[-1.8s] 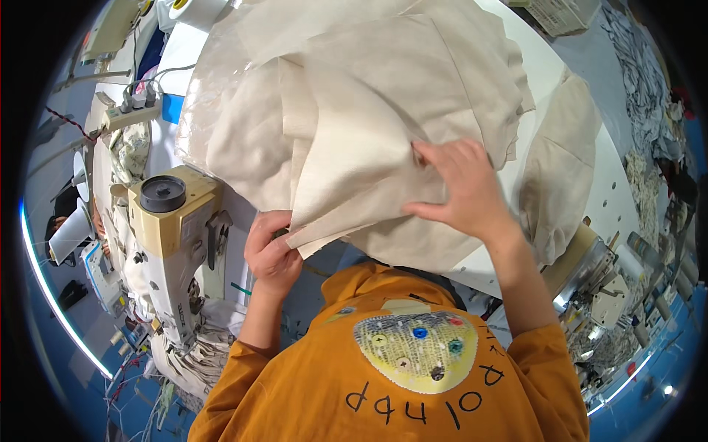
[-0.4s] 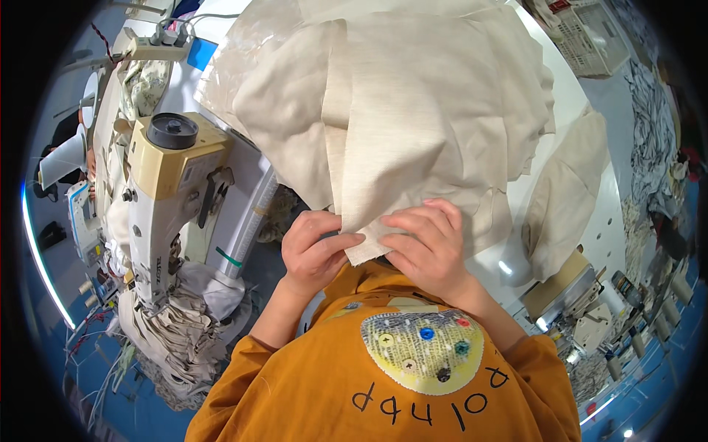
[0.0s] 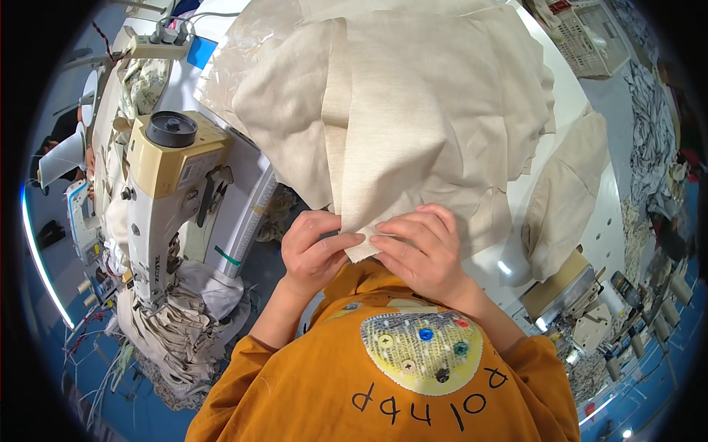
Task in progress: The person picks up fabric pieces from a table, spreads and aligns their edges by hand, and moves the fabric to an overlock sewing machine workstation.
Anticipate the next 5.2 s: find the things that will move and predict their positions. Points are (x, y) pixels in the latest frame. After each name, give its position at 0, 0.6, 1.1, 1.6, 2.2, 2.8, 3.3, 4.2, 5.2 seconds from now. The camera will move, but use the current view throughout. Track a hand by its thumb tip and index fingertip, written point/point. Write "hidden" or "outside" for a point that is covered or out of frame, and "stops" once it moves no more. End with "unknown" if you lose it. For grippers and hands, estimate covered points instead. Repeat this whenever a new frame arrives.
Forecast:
beige fabric garment piece: (382, 138) (382, 137) (382, 136) (385, 154) (378, 156) (376, 153) (374, 154) (393, 156) (417, 144)
left hand: (357, 242)/(358, 233) (353, 242)/(358, 234) (353, 242)/(360, 230) (354, 219)/(358, 182) (355, 203)/(376, 191) (340, 202)/(377, 199) (340, 203)/(376, 200) (331, 183)/(374, 194) (440, 82)/(428, 86)
right hand: (383, 252)/(379, 240) (382, 250)/(378, 242) (382, 251)/(379, 239) (379, 256)/(370, 245) (381, 263)/(369, 250) (379, 268)/(364, 254) (377, 268)/(361, 254) (483, 184)/(467, 174) (547, 108)/(546, 110)

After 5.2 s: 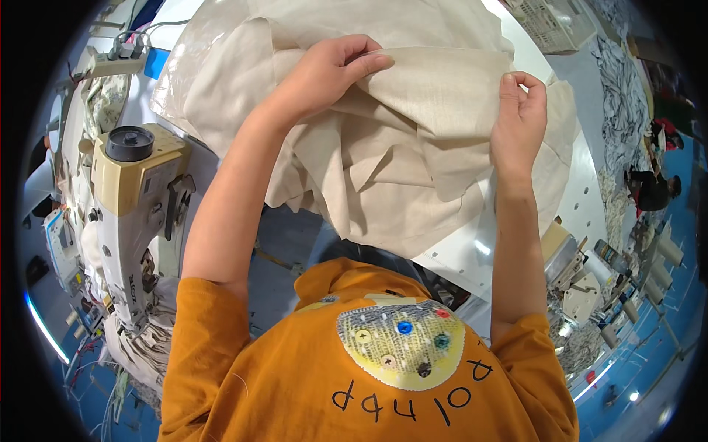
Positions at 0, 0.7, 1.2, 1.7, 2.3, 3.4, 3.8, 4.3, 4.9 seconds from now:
beige fabric garment piece: (371, 127) (373, 121) (373, 116) (391, 118) (394, 116) (400, 122) (405, 123) (404, 126) (414, 120)
left hand: (388, 60)/(378, 66) (373, 65)/(371, 71) (370, 70)/(366, 50) (404, 130)/(425, 113) (401, 128)/(417, 114) (405, 120)/(415, 99) (416, 114)/(420, 98) (422, 148)/(430, 134) (395, 152)/(384, 99)
right hand: (506, 76)/(506, 79) (499, 77)/(499, 76) (480, 75)/(482, 76) (469, 67)/(471, 70) (471, 66)/(469, 70) (474, 132)/(491, 114) (477, 137)/(490, 118) (483, 128)/(485, 123) (433, 155)/(453, 120)

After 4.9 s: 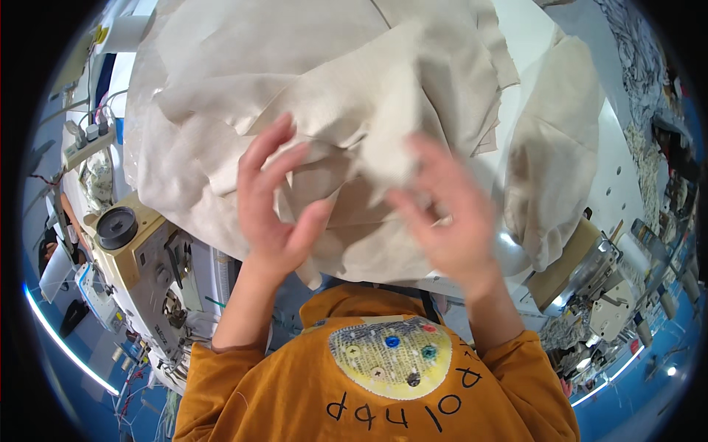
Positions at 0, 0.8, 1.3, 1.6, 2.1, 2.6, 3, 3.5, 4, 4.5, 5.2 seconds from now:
beige fabric garment piece: (354, 155) (298, 176) (302, 163) (296, 172) (274, 176) (315, 182) (321, 159) (300, 144) (311, 144) (326, 123) (329, 116)
left hand: (335, 207)/(302, 144) (263, 237)/(263, 222) (305, 241)/(299, 231) (273, 237)/(271, 228) (248, 221)/(248, 217) (249, 211)/(244, 181) (316, 246)/(281, 221) (296, 230)/(272, 210) (231, 206)/(218, 187) (255, 133)/(244, 95) (258, 139)/(249, 100)
right hand: (394, 190)/(405, 145) (396, 262)/(396, 243) (419, 202)/(429, 182) (419, 215)/(444, 188) (319, 271)/(299, 245) (515, 81)/(544, 60) (420, 223)/(432, 201) (330, 241)/(284, 230) (438, 26)/(435, 26) (460, 30)/(470, 21) (465, 19)/(466, 12)

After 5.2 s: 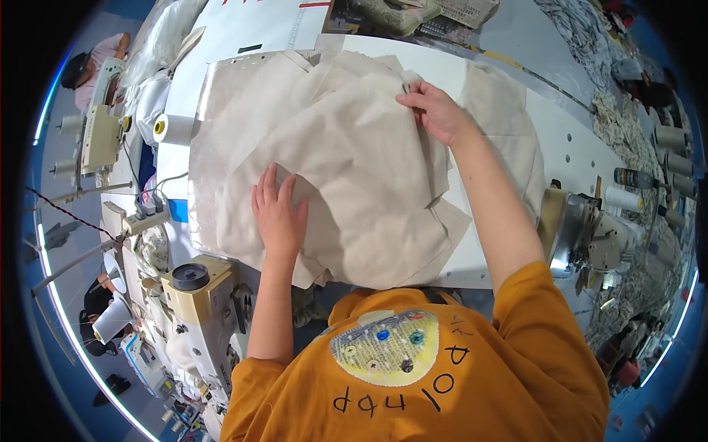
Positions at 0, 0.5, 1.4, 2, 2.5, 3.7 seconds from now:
beige fabric garment piece: (343, 177) (342, 171) (346, 171) (344, 177) (333, 179) (309, 188)
stack of beige fabric panels: (326, 138) (326, 138) (326, 138) (326, 138) (318, 149) (294, 146)
left hand: (302, 201)/(293, 176) (323, 151)/(312, 124) (352, 148)/(347, 116) (282, 204)/(243, 185) (264, 210)/(218, 217) (231, 200)/(192, 188)
right hand: (397, 96)/(399, 89) (391, 95)/(396, 92) (400, 109)/(407, 104) (420, 115)/(428, 111) (397, 157)/(415, 135) (400, 124)/(408, 112)

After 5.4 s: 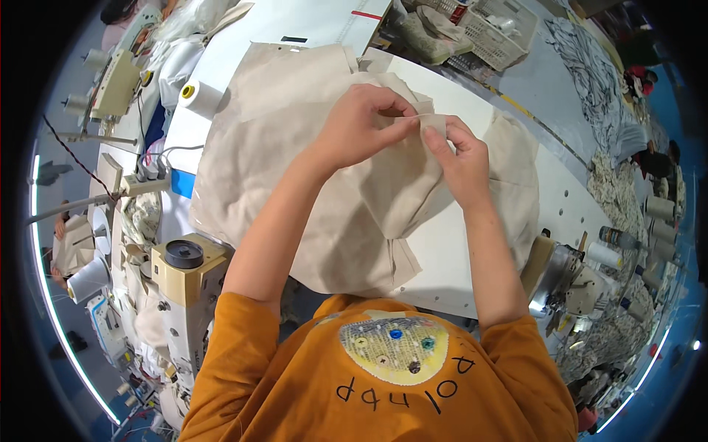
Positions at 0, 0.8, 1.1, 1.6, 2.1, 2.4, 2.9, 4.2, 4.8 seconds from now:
beige fabric garment piece: (337, 188) (320, 220) (330, 226) (311, 231) (337, 238) (363, 317) (359, 212) (337, 194) (337, 197)
left hand: (415, 124)/(405, 123) (406, 143)/(409, 134) (417, 151)/(413, 138) (420, 153)/(417, 132) (272, 198)/(251, 187) (227, 296)/(202, 300) (247, 141)/(234, 134) (373, 201)/(364, 168) (370, 207)/(350, 171)
right hand: (423, 133)/(420, 130) (431, 147)/(428, 138) (435, 149)/(434, 142) (439, 147)/(443, 134) (549, 162)/(557, 157) (644, 256)/(650, 246) (496, 104)/(497, 98) (455, 167)/(467, 155) (458, 172)/(466, 162)

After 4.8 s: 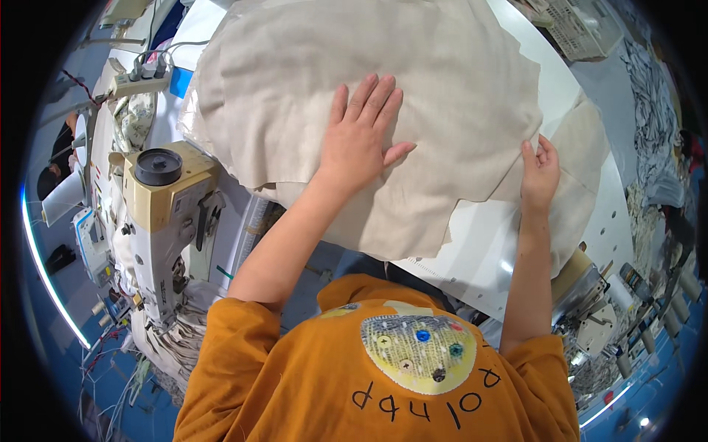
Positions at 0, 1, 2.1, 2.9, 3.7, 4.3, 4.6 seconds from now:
beige fabric garment piece: (371, 122) (400, 117) (401, 114) (360, 123) (382, 130) (395, 119) (412, 120)
left hand: (411, 145)/(399, 93) (368, 146)/(371, 101) (369, 145)/(372, 100) (253, 152)/(235, 147) (237, 155)/(231, 148) (482, 204)/(491, 197) (495, 196)/(495, 189)
right hand: (526, 142)/(536, 135) (495, 152)/(503, 154) (508, 165)/(535, 161) (521, 167)/(522, 165) (518, 178)/(517, 178) (511, 199)/(514, 191) (508, 201)/(512, 195)

